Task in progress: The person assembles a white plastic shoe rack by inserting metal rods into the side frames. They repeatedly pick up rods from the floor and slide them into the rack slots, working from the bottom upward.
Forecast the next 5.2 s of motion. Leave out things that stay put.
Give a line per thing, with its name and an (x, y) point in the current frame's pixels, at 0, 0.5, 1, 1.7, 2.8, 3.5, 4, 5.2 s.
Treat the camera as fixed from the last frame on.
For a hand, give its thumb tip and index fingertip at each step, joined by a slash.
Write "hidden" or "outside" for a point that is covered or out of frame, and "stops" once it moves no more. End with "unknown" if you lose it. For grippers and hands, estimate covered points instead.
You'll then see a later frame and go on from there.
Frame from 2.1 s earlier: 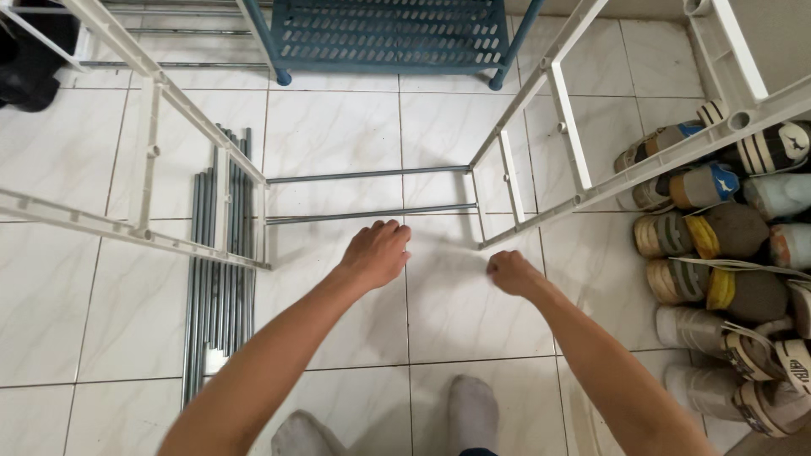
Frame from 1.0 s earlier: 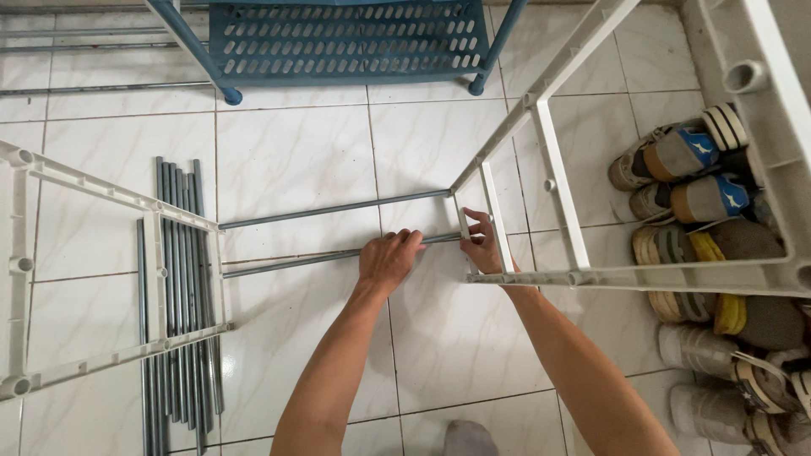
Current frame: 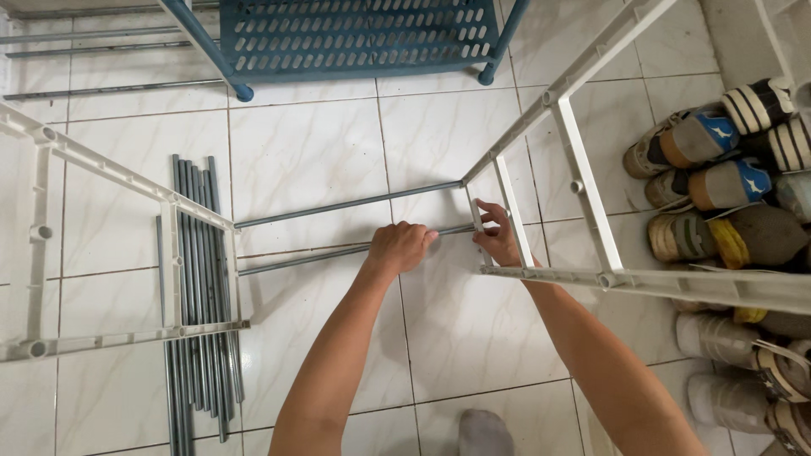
gray metal rod: (357, 250) (362, 260) (358, 258) (361, 261) (358, 271) (356, 274) (362, 271) (360, 268)
white plastic rack side frame: (585, 185) (579, 147) (568, 149) (591, 224) (574, 198) (602, 138) (600, 136) (581, 155)
left hand: (435, 233)/(420, 240) (433, 243)/(416, 247) (435, 241)/(420, 241) (441, 233)/(422, 251) (438, 240)/(428, 251) (441, 245)/(422, 250) (447, 244)/(427, 257) (455, 231)/(438, 250)

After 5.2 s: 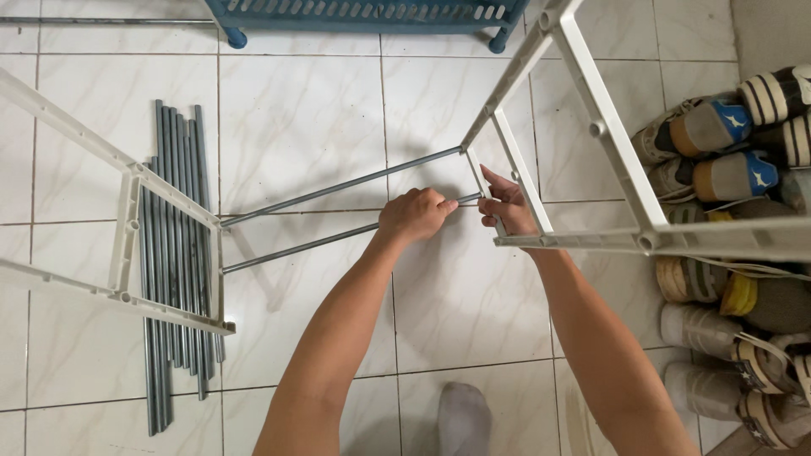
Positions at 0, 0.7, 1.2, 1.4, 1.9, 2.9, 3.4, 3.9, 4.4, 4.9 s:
gray metal rod: (352, 233) (355, 247) (365, 233) (364, 234) (350, 241) (370, 241) (375, 246) (382, 248) (394, 248) (384, 247)
white plastic rack side frame: (127, 228) (127, 228) (127, 228) (127, 228) (127, 228) outside outside outside outside outside
white plastic rack side frame: (607, 128) (617, 122) (594, 111) (588, 156) (588, 127) (530, 261) stops
left hand: (455, 202)/(435, 220) (455, 213)/(435, 225) (461, 202)/(439, 203) (448, 208)/(432, 210) (409, 230)/(402, 216) (253, 286)/(225, 264) (252, 276)/(231, 257) (256, 273)/(231, 254) stops
right hand: (481, 205)/(478, 168) (483, 206)/(477, 171) (483, 203)/(484, 172) (478, 202)/(481, 176) (507, 247)/(508, 247) (290, 275)/(285, 259) (289, 268)/(298, 260) (301, 270)/(306, 252) (301, 259)/(317, 257) (307, 259)/(316, 255)

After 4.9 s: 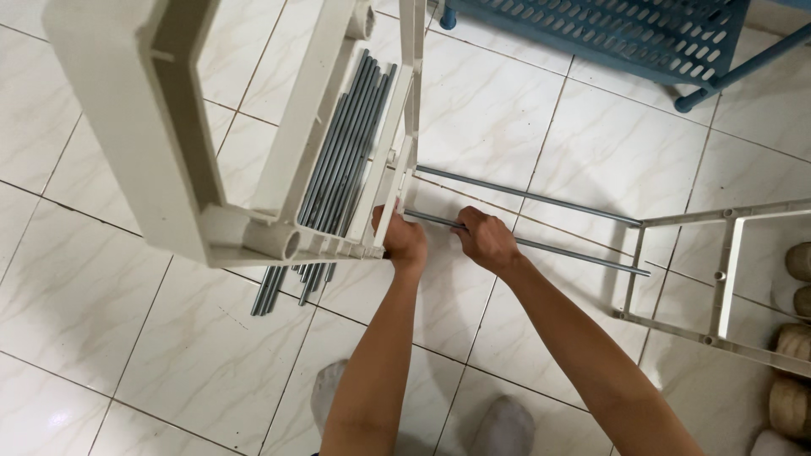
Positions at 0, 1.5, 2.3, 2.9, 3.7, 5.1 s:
gray metal rod: (527, 242) (459, 305) (277, 237) (290, 194) (367, 169) hidden
white plastic rack side frame: (313, 95) (324, 13) (477, 50) (502, 32) outside (450, 118)
left hand: (402, 222)/(397, 203) (362, 270)/(370, 259) (229, 249)/(216, 245) (241, 232)/(233, 234) (364, 220)/(359, 213) (501, 267)/(495, 258)
right hand: (455, 229)/(462, 228) (375, 272)/(375, 225) (415, 204)/(416, 196) (421, 202)/(425, 194) (419, 214)/(420, 204) (559, 251)/(567, 221)

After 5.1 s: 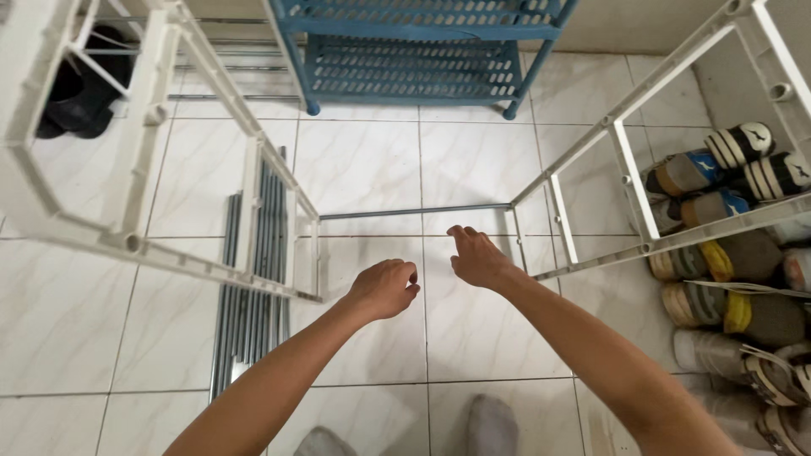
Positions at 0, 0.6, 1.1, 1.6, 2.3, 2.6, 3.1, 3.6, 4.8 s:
gray metal rod: (414, 212) (432, 201) (423, 213) (426, 216) (423, 223) (417, 205) (393, 159) (385, 175) (416, 189)
white plastic rack side frame: (147, 117) (147, 117) (147, 117) (147, 117) (283, 311) (275, 317) (203, 293) (240, 316) (286, 300)
white plastic rack side frame: (632, 180) (636, 209) (648, 229) (643, 235) (663, 246) (679, 309) (672, 339) (652, 349) (576, 338)
left hand: (413, 289)/(408, 284) (444, 226)/(442, 212) (454, 233)/(443, 227) (456, 232)/(440, 232) (454, 227)/(439, 243) (453, 204)/(444, 214) (454, 162)/(432, 169) (449, 171)/(426, 182) (469, 195)/(454, 196)
right hand: (457, 258)/(455, 232) (517, 223)/(536, 201) (512, 228)/(517, 214) (509, 225)/(513, 215) (509, 223)/(515, 214) (509, 207)/(521, 197) (521, 187)/(516, 182) (517, 189)/(511, 179) (536, 181)/(527, 173)

